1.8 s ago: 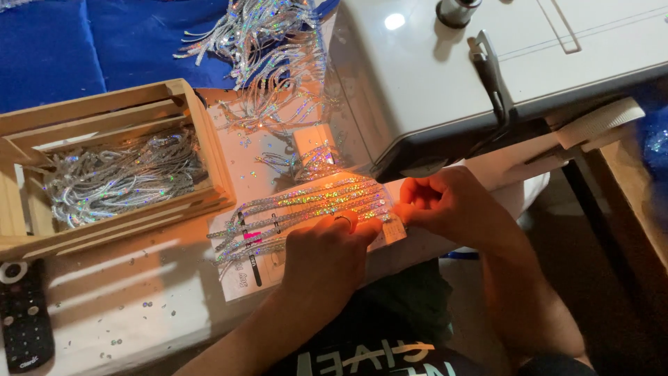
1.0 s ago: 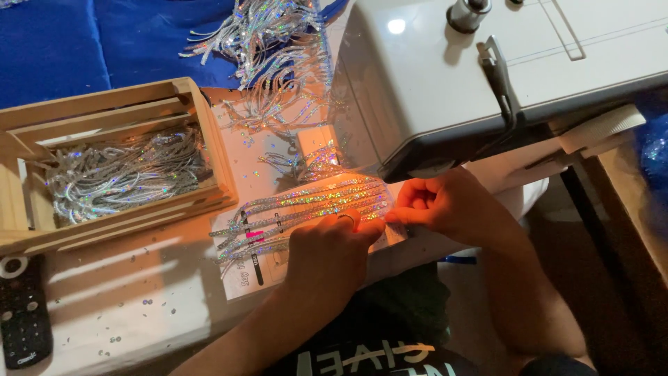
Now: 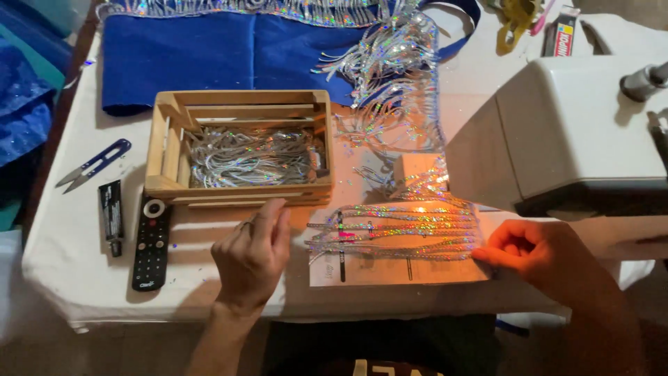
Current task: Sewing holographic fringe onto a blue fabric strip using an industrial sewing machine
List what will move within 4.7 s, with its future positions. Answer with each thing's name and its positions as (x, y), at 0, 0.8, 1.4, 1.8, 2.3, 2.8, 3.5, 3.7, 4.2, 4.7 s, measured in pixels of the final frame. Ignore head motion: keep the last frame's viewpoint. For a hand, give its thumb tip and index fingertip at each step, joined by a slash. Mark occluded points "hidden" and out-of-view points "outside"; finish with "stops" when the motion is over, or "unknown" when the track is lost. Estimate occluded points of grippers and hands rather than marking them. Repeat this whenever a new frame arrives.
holographic sequin strand: hidden hidden hidden (290, 152) (242, 88) (323, 207) (485, 300) (487, 301) (485, 258) (403, 253)
left hand: (285, 213)/(278, 199) (291, 155)/(295, 153) (302, 153)/(289, 147) (292, 143)/(291, 141) (239, 102)/(232, 84) (328, 269)/(329, 235) (475, 314)/(484, 300) (476, 312)/(486, 301) (472, 269)/(477, 264) (466, 274)/(465, 270)
right hand: (476, 256)/(500, 266) (530, 255)/(522, 239) (563, 236)/(548, 242) (552, 238)/(546, 245) (578, 257)/(559, 256) (561, 324)/(553, 320) (503, 302)/(550, 304) (498, 299)/(548, 300) (507, 269)/(547, 276) (495, 265)/(529, 271)

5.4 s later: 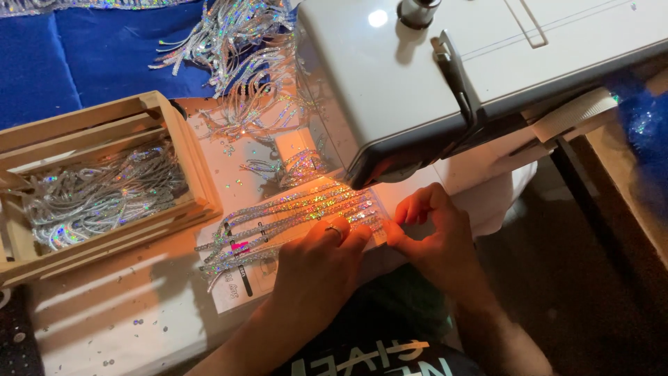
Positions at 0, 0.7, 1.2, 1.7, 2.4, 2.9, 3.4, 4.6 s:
holographic sequin strand: (292, 251) (305, 246) stops
holographic sequin strand: hidden hidden hidden hidden hidden (104, 176) (272, 337) (385, 257)
left hand: (359, 248)/(355, 250) (323, 251)/(325, 235) (212, 275)/(213, 260) (77, 209)/(78, 207) (160, 173)/(149, 174) (94, 171)/(102, 174) outside (366, 278)/(378, 263)
right hand: (388, 227)/(412, 221) (379, 228)/(397, 233) (382, 227)/(397, 235) (390, 224)/(403, 232) (436, 221)/(434, 206) (452, 220)/(442, 215) (391, 337)/(399, 311) (409, 259)/(456, 261)

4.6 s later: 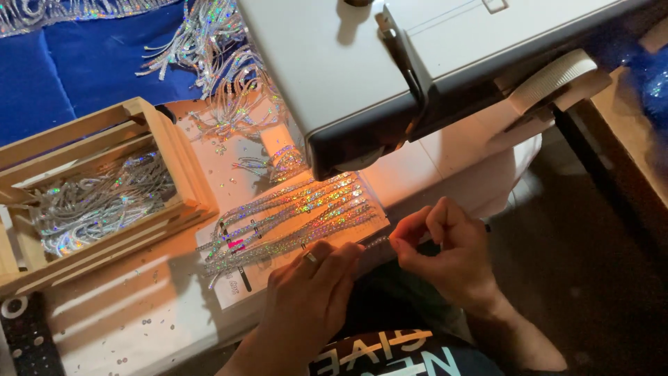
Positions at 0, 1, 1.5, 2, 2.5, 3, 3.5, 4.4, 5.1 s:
holographic sequin strand: (374, 243) (288, 256) (285, 257) (285, 257) (287, 250) (295, 254) stops
left hand: (348, 266)/(360, 250) (348, 243)/(360, 234) (346, 245)/(360, 231) (341, 243)/(357, 237) (328, 248)/(336, 234) (216, 273)/(212, 252) (134, 282)/(124, 278) (155, 183)/(155, 181) outside
right hand: (395, 244)/(441, 243) (384, 228)/(414, 232) (387, 244)/(380, 227) (389, 242)/(375, 221) (389, 243)/(374, 224) (389, 243)/(371, 227) (400, 245)/(384, 217) (447, 245)/(433, 232) (407, 296)/(409, 285)

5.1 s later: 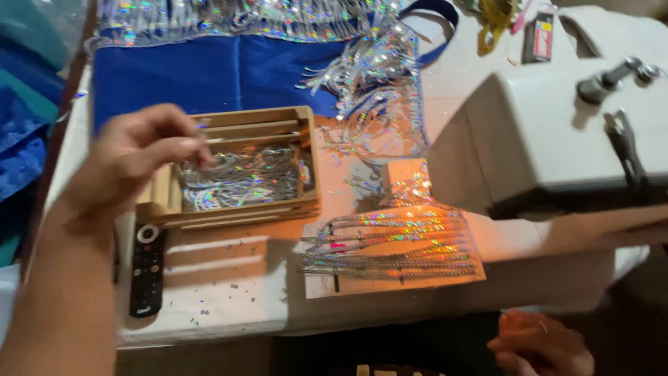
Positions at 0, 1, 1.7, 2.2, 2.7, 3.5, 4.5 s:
holographic sequin strand: (206, 157) (480, 304) (399, 280) (397, 278) (398, 277) (392, 280) (409, 280)
left hand: (199, 149)/(202, 151) (472, 309)/(472, 302) (451, 293)/(467, 283) (448, 288)/(463, 290) (451, 289)/(463, 290) (356, 281)/(357, 259) (475, 297)/(472, 294)
right hand: (493, 353)/(496, 344) (490, 303)/(488, 303) (488, 282)/(496, 291) (487, 281)/(493, 286) (490, 294)/(486, 280) (490, 290)/(482, 277) (502, 296)/(494, 287)

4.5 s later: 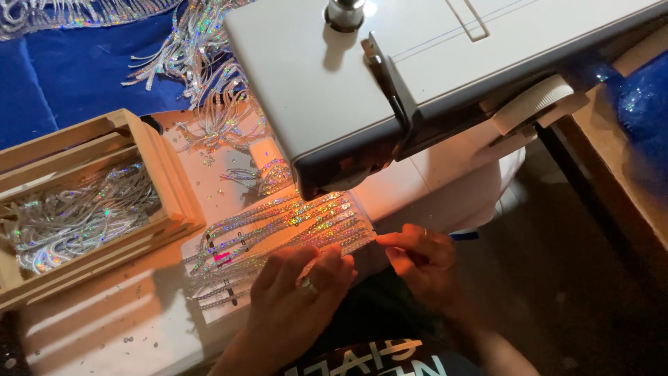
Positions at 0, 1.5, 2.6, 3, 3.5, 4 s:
left hand: (351, 267)/(345, 266) (365, 253)/(371, 236) (361, 254)/(369, 240) (379, 312)/(371, 292) (381, 257)/(381, 241) (384, 265)/(385, 247)
right hand: (391, 248)/(380, 242) (393, 227)/(380, 222) (383, 250)/(388, 236) (401, 254)/(400, 246) (415, 245)/(415, 233) (390, 242)/(398, 243)

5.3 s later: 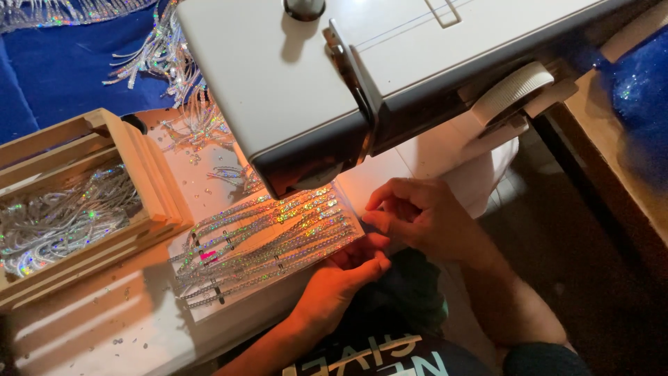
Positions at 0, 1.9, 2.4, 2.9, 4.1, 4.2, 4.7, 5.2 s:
blue thread snips: hidden outside outside hidden hidden (321, 365) (459, 232) (421, 213)
left hand: (386, 263)/(387, 244) outside outside outside unknown

